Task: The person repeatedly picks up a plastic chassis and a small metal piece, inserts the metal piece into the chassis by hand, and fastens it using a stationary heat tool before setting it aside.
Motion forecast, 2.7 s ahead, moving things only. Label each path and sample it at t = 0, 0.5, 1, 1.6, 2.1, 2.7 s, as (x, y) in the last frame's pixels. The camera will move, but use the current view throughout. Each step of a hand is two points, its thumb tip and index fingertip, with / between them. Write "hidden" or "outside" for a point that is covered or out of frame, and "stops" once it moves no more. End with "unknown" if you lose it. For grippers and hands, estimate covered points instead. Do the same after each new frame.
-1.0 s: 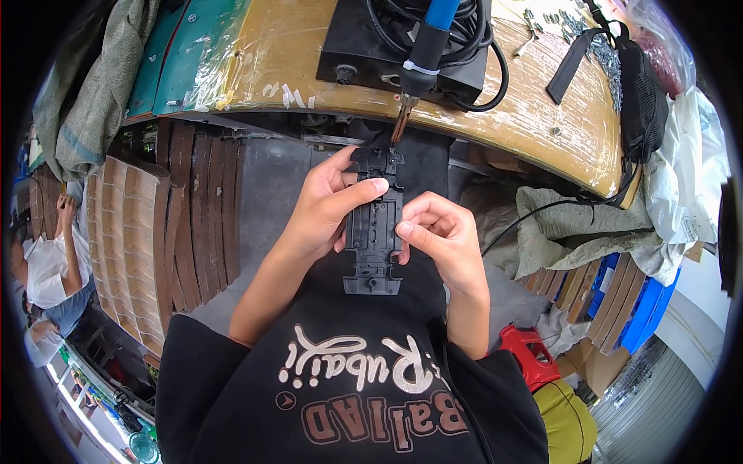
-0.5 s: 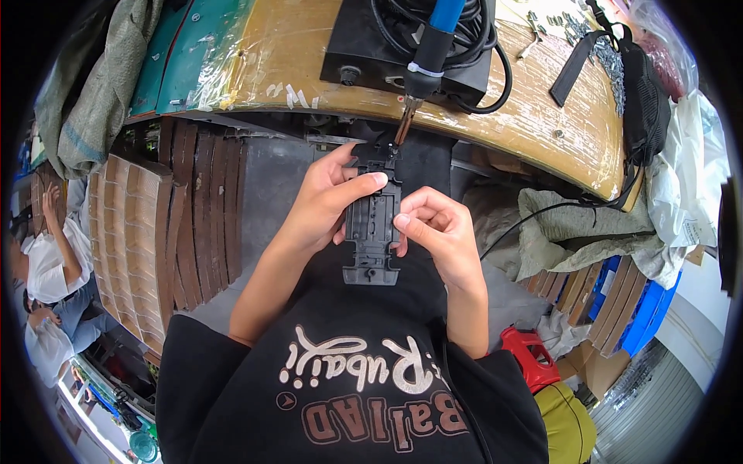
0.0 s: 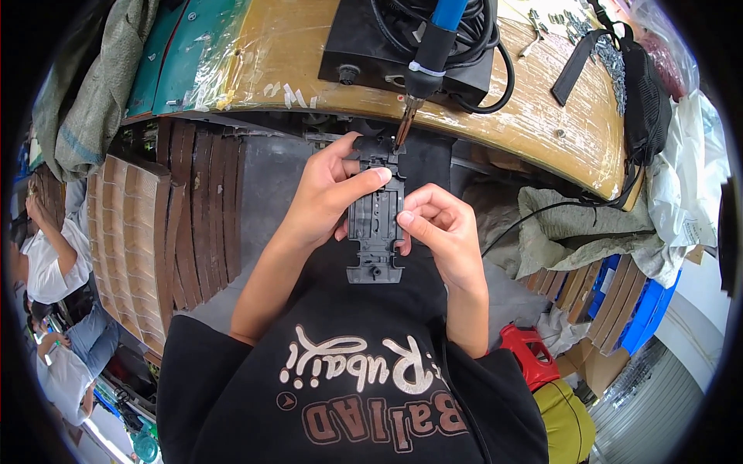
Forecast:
black plastic toy car chassis: (375, 211) (377, 215) (451, 218) hidden hidden hidden
left hand: (383, 172)/(385, 146) (385, 177)/(386, 149) (335, 160)/(338, 145) (85, 74)/(87, 72) (108, 52)/(103, 55) (114, 48)/(109, 42)
right hand: (401, 216)/(404, 215) (402, 222)/(405, 219) (459, 234)/(467, 228) (592, 261)/(593, 267) (600, 85)/(603, 80) (609, 100)/(608, 97)

